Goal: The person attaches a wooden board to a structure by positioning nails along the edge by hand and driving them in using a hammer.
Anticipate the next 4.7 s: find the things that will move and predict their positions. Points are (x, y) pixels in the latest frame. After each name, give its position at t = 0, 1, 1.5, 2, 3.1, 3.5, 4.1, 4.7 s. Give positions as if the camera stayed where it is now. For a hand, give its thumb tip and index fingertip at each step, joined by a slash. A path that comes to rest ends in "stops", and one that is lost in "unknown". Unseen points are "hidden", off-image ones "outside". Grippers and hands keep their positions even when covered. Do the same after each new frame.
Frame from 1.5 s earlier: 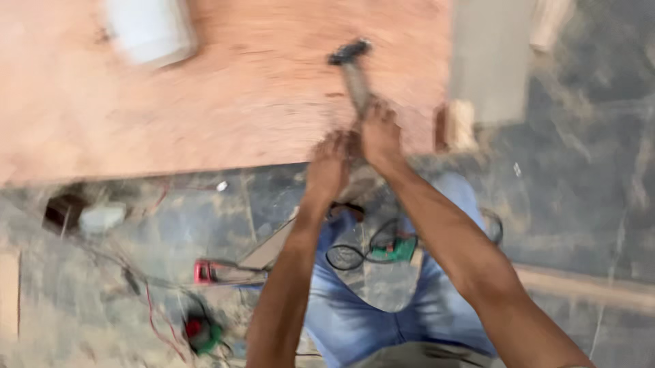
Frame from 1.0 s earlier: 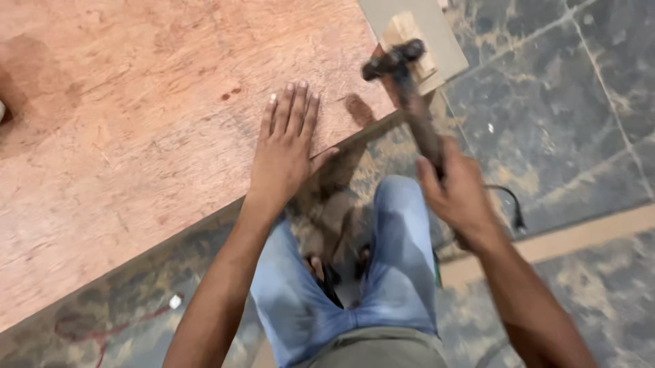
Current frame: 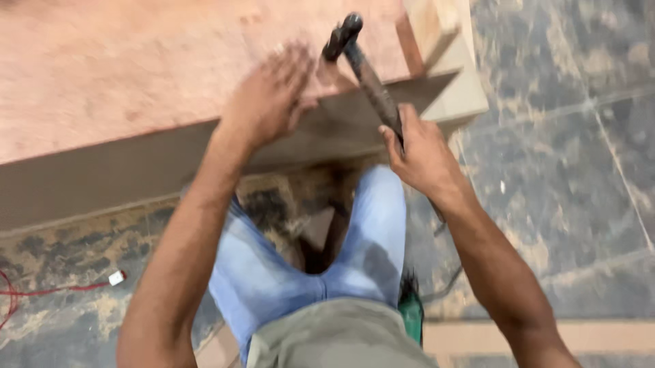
ball-peen hammer with wooden handle: (381, 100) (312, 29) (321, 21) (331, 14) (319, 26) (338, 61) (442, 159) (446, 143)
small steel nail: hidden hidden hidden hidden (104, 53) (197, 63) (347, 77) (347, 75)
small steel nail: hidden hidden hidden hidden (96, 62) (102, 56) (111, 47) (111, 47)
left hand: (315, 104)/(309, 57) (153, 102)/(148, 82) outside outside (94, 43)/(90, 30) (126, 30)/(125, 30) (345, 81)/(347, 76) (344, 81)/(341, 76)
right hand: (384, 125)/(399, 113) (305, 36)/(307, 48) (314, 34)/(317, 44) (323, 37)/(325, 31) (310, 28)/(311, 33) (330, 59)/(333, 67) (429, 181)/(435, 166) (437, 171)/(442, 177)

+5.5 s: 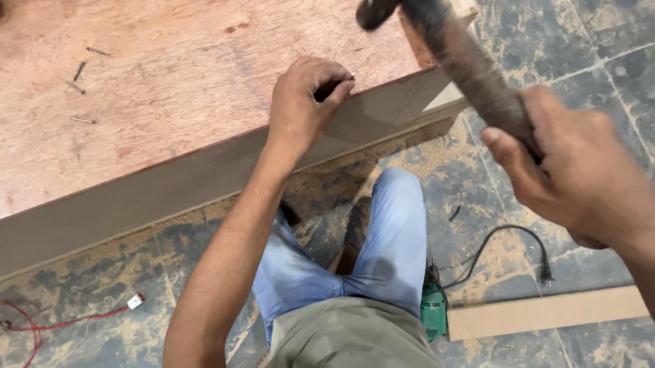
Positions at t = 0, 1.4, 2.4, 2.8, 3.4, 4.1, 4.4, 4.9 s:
ball-peen hammer with wooden handle: (489, 94) (471, 109) (401, 169) (380, 150) (468, 125) (432, 103) (432, 109) (515, 125)
left hand: (351, 86)/(345, 81) (344, 95)/(345, 80) (343, 104)/(319, 59) (341, 105)/(323, 63) (344, 99)/(325, 64) (328, 106)/(325, 65) (340, 100)/(326, 65) (288, 123)/(273, 85)
right hand: (493, 138)/(508, 128) (460, 137)/(474, 139) (391, 161)/(393, 159) (385, 148)/(383, 142) (460, 166)/(470, 159) (475, 137)/(489, 127) (465, 158)/(480, 152) (488, 141)/(491, 136)

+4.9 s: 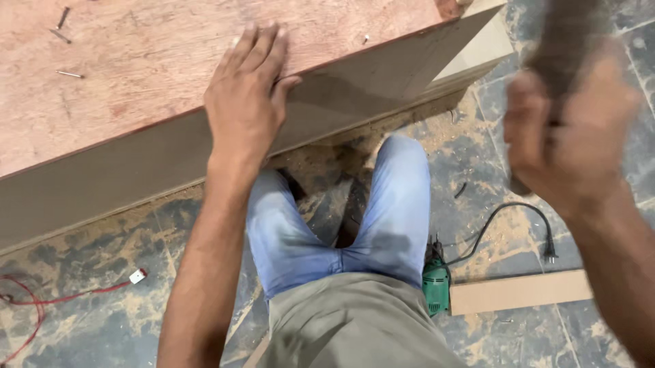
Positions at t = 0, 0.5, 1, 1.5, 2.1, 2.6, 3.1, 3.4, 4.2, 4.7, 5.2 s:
ball-peen hammer with wooden handle: (558, 66) (439, 89) (507, 81) (483, 94) (550, 153) (447, 139) (354, 118) (403, 103) (416, 117) (417, 110) (393, 71)
small steel nail: (63, 17) (63, 17) (63, 17) (63, 17) hidden hidden hidden hidden (285, 52) stops
left hand: (298, 75)/(283, 29) (257, 93)/(257, 52) (193, 117)/(192, 74) (302, 80)/(297, 28) (467, 28)/(447, 7) (193, 115)/(175, 70) (55, 0)/(46, 0) (141, 31)/(135, 26) (283, 60)/(275, 54) (284, 63)/(275, 58) (285, 65)/(279, 60)
right hand: (525, 86)/(527, 82) (446, 120)/(464, 111) (481, 121)/(501, 112) (465, 126)/(475, 129) (517, 182)/(519, 186) (425, 168)/(429, 173) (341, 153)/(346, 151) (385, 137)/(392, 143) (401, 150)/(406, 152) (406, 144)/(415, 148) (401, 118)/(427, 100)

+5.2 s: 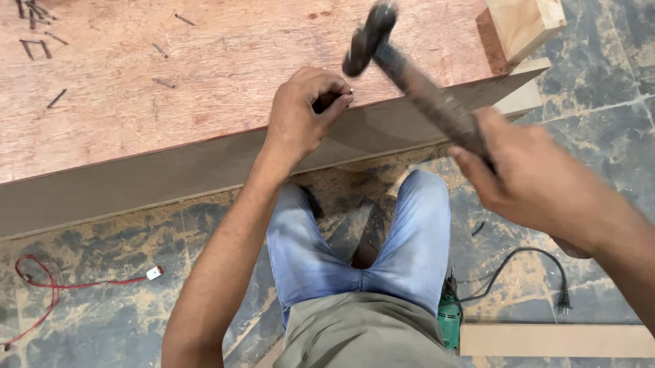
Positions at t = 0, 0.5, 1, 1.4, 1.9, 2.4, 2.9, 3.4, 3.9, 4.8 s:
ball-peen hammer with wooden handle: (450, 118) (475, 104) (467, 129) (447, 150) (441, 139) (539, 99) (446, 119) (516, 159) (470, 160) (472, 137)
left hand: (348, 99)/(344, 94) (350, 99)/(345, 94) (349, 121)/(334, 71) (345, 111)/(322, 62) (331, 114)/(319, 75) (331, 108)/(319, 74) (328, 105)/(320, 69) (357, 108)/(346, 57) (363, 106)/(320, 40) (184, 61)/(182, 45)
right hand: (453, 158)/(478, 145) (477, 145)/(500, 130) (458, 162)/(471, 159) (439, 178)/(449, 181) (435, 168)/(443, 158) (490, 131)/(488, 148) (458, 163)/(478, 145) (494, 193)/(499, 195) (456, 186)/(468, 191) (430, 177)/(442, 159)

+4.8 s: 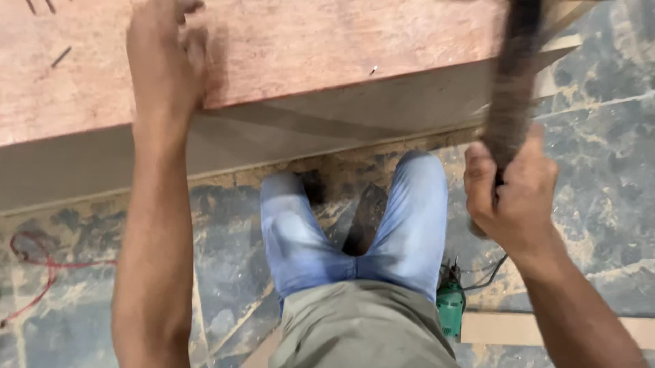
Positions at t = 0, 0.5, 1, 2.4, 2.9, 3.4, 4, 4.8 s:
ball-peen hammer with wooden handle: (509, 107) (432, 119) (420, 118) (460, 125) (574, 165) (543, 183) (504, 172) (466, 7)
small steel nail: hidden hidden hidden (252, 38) (214, 43) stops
right hand: (461, 151)/(474, 132) (444, 158)/(455, 146) (429, 149)/(443, 135) (447, 159)/(459, 153) (533, 191)/(532, 195) (512, 203)/(513, 204) (487, 198)/(483, 199) (442, 21)/(437, 45)

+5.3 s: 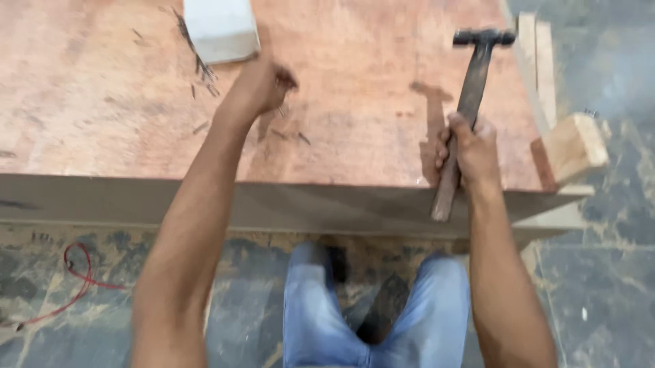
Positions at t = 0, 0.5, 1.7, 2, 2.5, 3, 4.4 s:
ball-peen hammer with wooden handle: (467, 112) (456, 137) (430, 159) (413, 129) (417, 124) (474, 225) (433, 194)
small steel nail: hidden hidden hidden hidden hidden (355, 170) (342, 173)
left hand: (290, 85)/(296, 83) (290, 114)/(290, 111) (354, 145)/(353, 149) (352, 141)/(351, 144) (351, 145)/(348, 145) (355, 173)/(351, 169) (340, 180)/(336, 172)
right hand: (453, 116)/(450, 130) (444, 120)/(442, 136) (417, 152)/(417, 169) (400, 124)/(397, 135) (408, 133)/(403, 143) (458, 257)/(461, 244) (437, 240)/(461, 235)

